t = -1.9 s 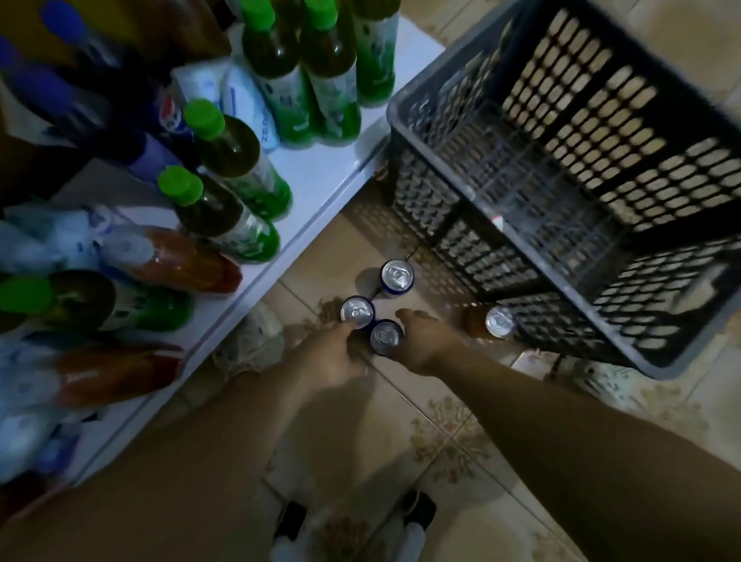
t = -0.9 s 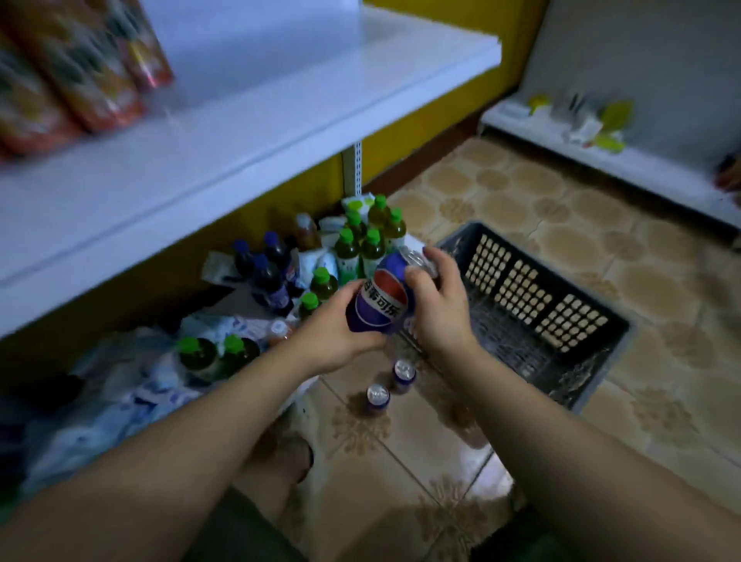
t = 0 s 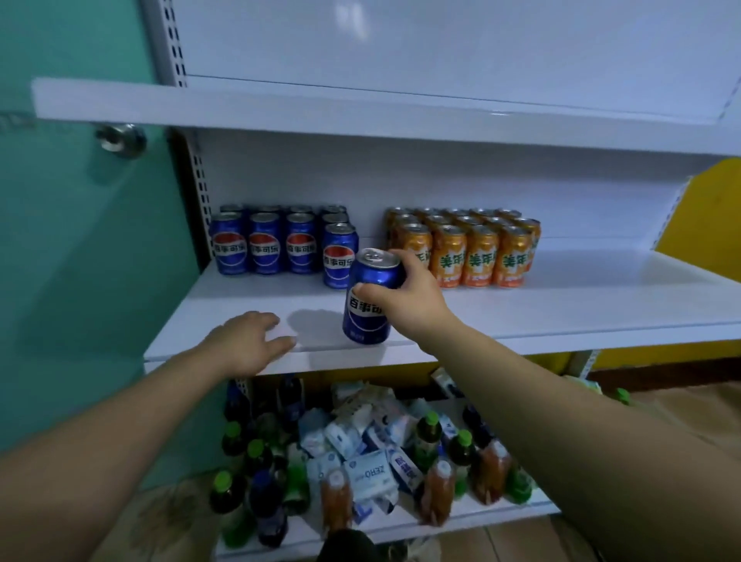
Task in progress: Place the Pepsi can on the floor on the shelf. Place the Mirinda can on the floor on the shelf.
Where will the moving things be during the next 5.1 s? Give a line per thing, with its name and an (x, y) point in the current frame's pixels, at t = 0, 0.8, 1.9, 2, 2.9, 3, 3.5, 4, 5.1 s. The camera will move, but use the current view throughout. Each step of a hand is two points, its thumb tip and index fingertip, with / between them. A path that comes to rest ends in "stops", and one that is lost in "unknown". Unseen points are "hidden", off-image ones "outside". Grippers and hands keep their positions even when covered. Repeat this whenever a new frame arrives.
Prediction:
blue Pepsi can: (373, 297) (289, 271) (297, 255) (297, 254) hidden hidden hidden hidden hidden
orange Mirinda can: outside outside outside outside outside outside outside outside (702, 377)
left hand: (297, 337)/(277, 317) (248, 326)/(232, 303) (247, 325)/(233, 303) (248, 326)/(233, 304) (640, 462)/(615, 408) (686, 514)/(656, 455) outside outside (711, 415)/(683, 380)
right hand: (357, 285)/(379, 253) (281, 267)/(290, 231) (296, 250)/(308, 219) (294, 251)/(309, 216) (699, 391)/(734, 382) outside outside outside (706, 367)/(721, 359)

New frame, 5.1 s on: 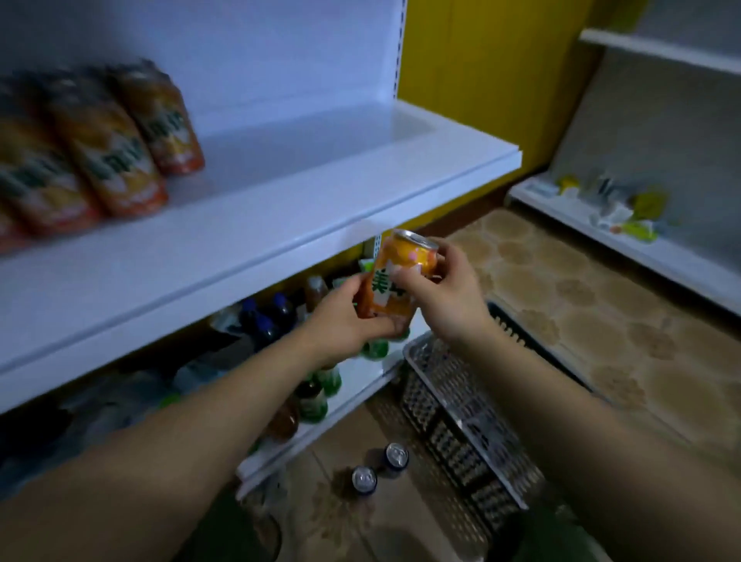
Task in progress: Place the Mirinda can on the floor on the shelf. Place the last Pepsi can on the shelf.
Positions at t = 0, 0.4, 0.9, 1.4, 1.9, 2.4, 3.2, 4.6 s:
orange Mirinda can: (398, 276) (245, 209) (189, 179) (179, 148) (176, 140) stops
blue Pepsi can: (395, 459) (395, 459) (395, 459) (395, 459) (395, 459) (395, 459) (395, 459) (389, 329)
left hand: (407, 324)/(389, 280) (224, 279)/(186, 216) (97, 292)/(76, 257) (99, 294)/(72, 255) (97, 292)/(72, 255) (362, 386)/(344, 321) (384, 482)/(374, 468) (391, 391)/(378, 325)
right hand: (390, 270)/(416, 245) (218, 180)/(268, 132) (155, 169)/(190, 114) (157, 143)/(178, 102) (167, 151)/(218, 116) (384, 295)/(417, 258) (399, 436)/(412, 418) (385, 297)/(394, 301)

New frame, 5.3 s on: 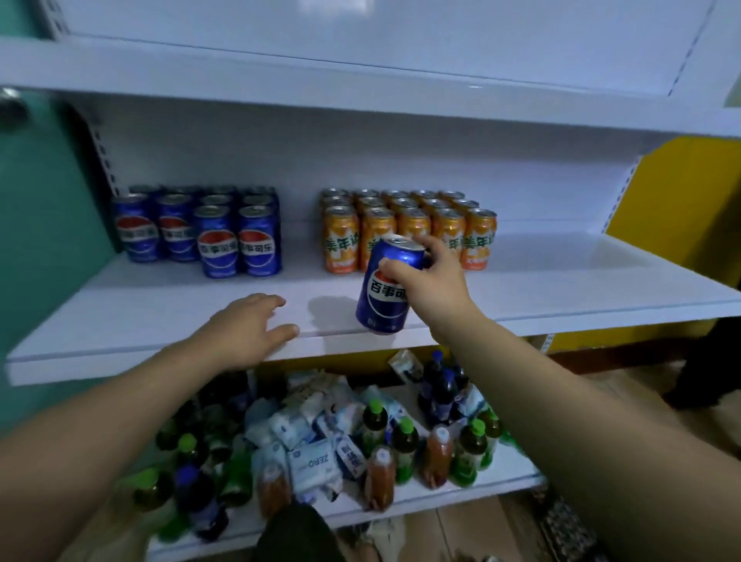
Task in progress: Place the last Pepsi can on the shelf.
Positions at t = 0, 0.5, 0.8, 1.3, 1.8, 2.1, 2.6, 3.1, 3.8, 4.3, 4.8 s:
blue Pepsi can: (389, 284) (274, 282) (208, 278) (149, 266) (178, 251) stops
blue Pepsi can: outside outside outside outside outside outside outside outside outside outside (507, 561)
left hand: (301, 323)/(285, 296) (121, 332)/(103, 309) (115, 331)/(104, 307) (109, 333)/(101, 306) (111, 332)/(100, 312) (108, 333)/(99, 309) (107, 331)/(101, 307) (322, 333)/(305, 299) (521, 557)/(497, 522) outside/(490, 547) outside/(485, 557)
right hand: (383, 261)/(412, 234) (250, 267)/(276, 232) (179, 271)/(197, 222) (124, 262)/(132, 214) (147, 245)/(166, 204) (152, 248)/(172, 199) (157, 238)/(187, 195) (360, 253)/(395, 224) (608, 524)/(643, 519) (514, 561)/(531, 541) (507, 557)/(519, 542)

